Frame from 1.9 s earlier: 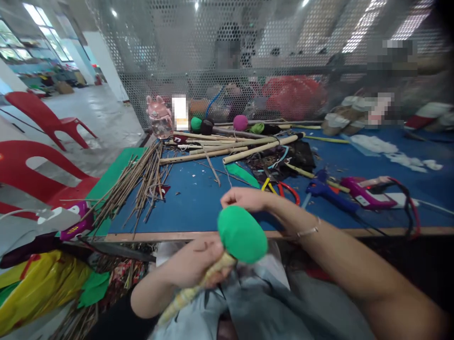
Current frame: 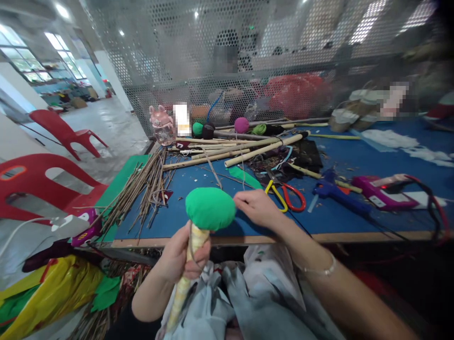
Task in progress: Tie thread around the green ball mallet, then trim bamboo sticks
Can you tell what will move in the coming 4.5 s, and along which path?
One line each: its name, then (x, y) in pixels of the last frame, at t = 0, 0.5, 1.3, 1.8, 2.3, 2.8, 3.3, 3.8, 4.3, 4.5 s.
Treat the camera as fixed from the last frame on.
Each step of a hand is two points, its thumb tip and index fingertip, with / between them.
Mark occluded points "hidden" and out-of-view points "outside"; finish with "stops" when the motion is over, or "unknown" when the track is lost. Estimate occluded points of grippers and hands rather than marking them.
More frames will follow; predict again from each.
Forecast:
green ball mallet with bamboo handle: (207, 216) (205, 212) (219, 200) (211, 206) (263, 82) (208, 187) (207, 202) (208, 203) (213, 195) (215, 190)
thin grey thread: (243, 181) (213, 223) (242, 177) hidden hidden hidden hidden hidden hidden hidden
left hand: (199, 220)/(208, 247) (194, 216)/(206, 232) (211, 207)/(207, 216) unknown
right hand: (230, 201)/(235, 208) (222, 218)/(236, 230) (229, 208)/(228, 192) (223, 212)/(226, 189) (277, 114)/(292, 28) (225, 186)/(214, 159) (230, 203)/(218, 171) (215, 232)/(206, 184) (217, 207)/(212, 177) (221, 197)/(215, 175)

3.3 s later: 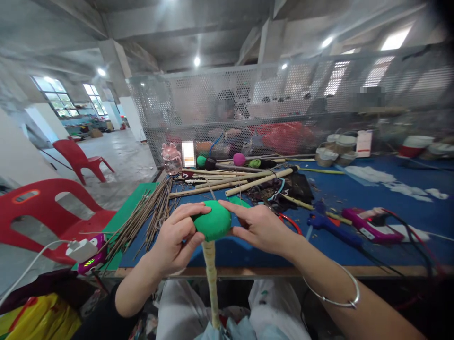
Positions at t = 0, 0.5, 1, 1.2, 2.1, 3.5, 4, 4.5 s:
green ball mallet with bamboo handle: (211, 228) (213, 228) (216, 222) (218, 217) (217, 215) hidden (223, 214) (206, 217)
thin grey thread: hidden hidden hidden hidden (214, 232) (231, 207) (218, 228) (222, 234)
left hand: (201, 235)/(192, 246) (223, 241)/(213, 203) (183, 207)/(196, 204) (167, 210)/(167, 205) (217, 234)/(204, 236) unknown
right hand: (231, 230)/(220, 201) (219, 251)/(211, 212) (220, 231)/(216, 206) (223, 223)/(218, 205) (223, 220)/(214, 199) (214, 241)/(217, 248) (220, 200)/(223, 203) (234, 232)/(234, 239)

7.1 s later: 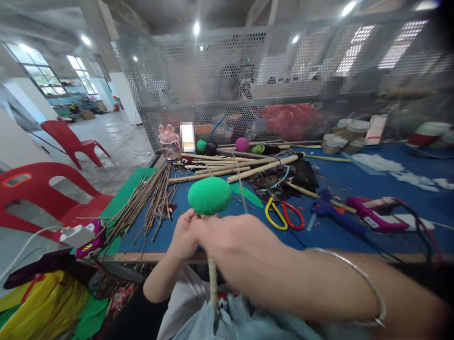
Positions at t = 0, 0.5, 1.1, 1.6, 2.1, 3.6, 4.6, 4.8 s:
green ball mallet with bamboo handle: (209, 203) (208, 203) (200, 203) (196, 205) (207, 203) (201, 202) (199, 204) (209, 202)
thin grey thread: (243, 196) (229, 221) (227, 212) (208, 259) (225, 251) (194, 221) (226, 246) (203, 228)
scissors with yellow and red handles: (280, 210) (280, 210) (280, 210) (280, 210) (280, 210) (284, 235) (280, 220) (279, 217)
left hand: (207, 216)/(204, 222) (208, 218)/(203, 216) (190, 213)/(181, 231) (189, 226)/(183, 235) (206, 232)/(193, 239) (199, 235)/(188, 242) (215, 251)/(209, 257) (229, 258)/(228, 261)
right hand: (206, 238)/(203, 233) (243, 224)/(240, 230) (259, 215)/(254, 215) (223, 280)/(215, 284) (245, 257)/(238, 244) (269, 220)/(273, 243) (240, 221)/(238, 223) (200, 233)/(205, 247)

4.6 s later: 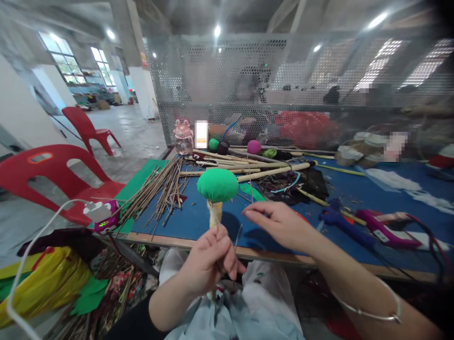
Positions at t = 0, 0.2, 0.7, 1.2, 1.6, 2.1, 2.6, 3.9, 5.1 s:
green ball mallet with bamboo handle: (216, 193) (225, 193) (234, 194) (229, 193) (250, 196) (255, 196) (236, 194) stops
thin grey thread: (238, 234) (218, 215) (238, 239) (240, 215) (244, 231) (257, 225) (238, 221) (241, 237) (243, 230)
left hand: (229, 236)/(222, 242) (242, 244)/(239, 247) (232, 222)/(232, 208) (233, 224)/(230, 222) (251, 214)/(247, 222) (239, 216)/(236, 226) (235, 224)/(234, 237) (201, 247)/(217, 235) (228, 210)/(231, 223)
right hand: (251, 214)/(248, 217) (217, 217)/(219, 232) (239, 212)/(241, 223) (246, 220)/(240, 215) (250, 231)/(243, 235) (280, 232)/(270, 219) (243, 217)/(234, 214) (249, 239)/(230, 231) (249, 229)/(244, 226)

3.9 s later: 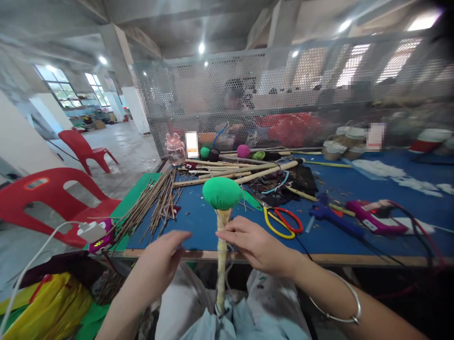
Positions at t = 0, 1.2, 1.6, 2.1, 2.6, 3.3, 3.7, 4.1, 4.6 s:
green ball mallet with bamboo handle: (222, 200) (217, 200) (218, 200) (217, 200) (214, 199) (214, 200) (216, 200) (210, 197) (207, 198)
thin grey thread: (227, 242) (226, 234) (230, 239) (223, 226) (225, 211) (231, 208) (222, 247) (212, 218) (190, 245)
left hand: (191, 256)/(205, 242) (211, 216)/(216, 229) (216, 250)/(215, 253) (200, 244)/(205, 237) (179, 198)/(178, 212) (179, 196)/(178, 212) (229, 251)/(239, 238) (219, 247)/(227, 240) (195, 224)/(207, 217)
right hand: (235, 243)/(216, 237) (233, 233)/(226, 230) (235, 224)/(232, 227) (240, 217)/(237, 221) (244, 196)/(246, 200) (247, 193)/(249, 196) (238, 276)/(223, 275) (222, 227)/(209, 222) (221, 216)/(218, 223)

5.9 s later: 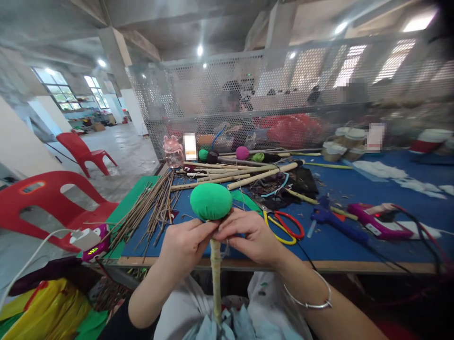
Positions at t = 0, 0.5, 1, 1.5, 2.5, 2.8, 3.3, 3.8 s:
thin grey thread: (223, 244) (221, 231) (216, 230) (220, 233) (216, 233) (216, 228) (216, 239) (224, 229)
left hand: (211, 232)/(219, 227) (214, 227)/(216, 225) (212, 229)/(222, 226) (203, 234)/(207, 218) (205, 238)/(215, 218) (208, 230)/(215, 223) (210, 238)/(208, 242) (160, 216)/(175, 224)
right hand: (224, 237)/(217, 243) (226, 220)/(220, 219) (223, 236)/(217, 232) (227, 234)/(219, 232) (223, 237)/(215, 235) (222, 236)/(215, 236) (225, 246)/(226, 238) (262, 260)/(253, 258)

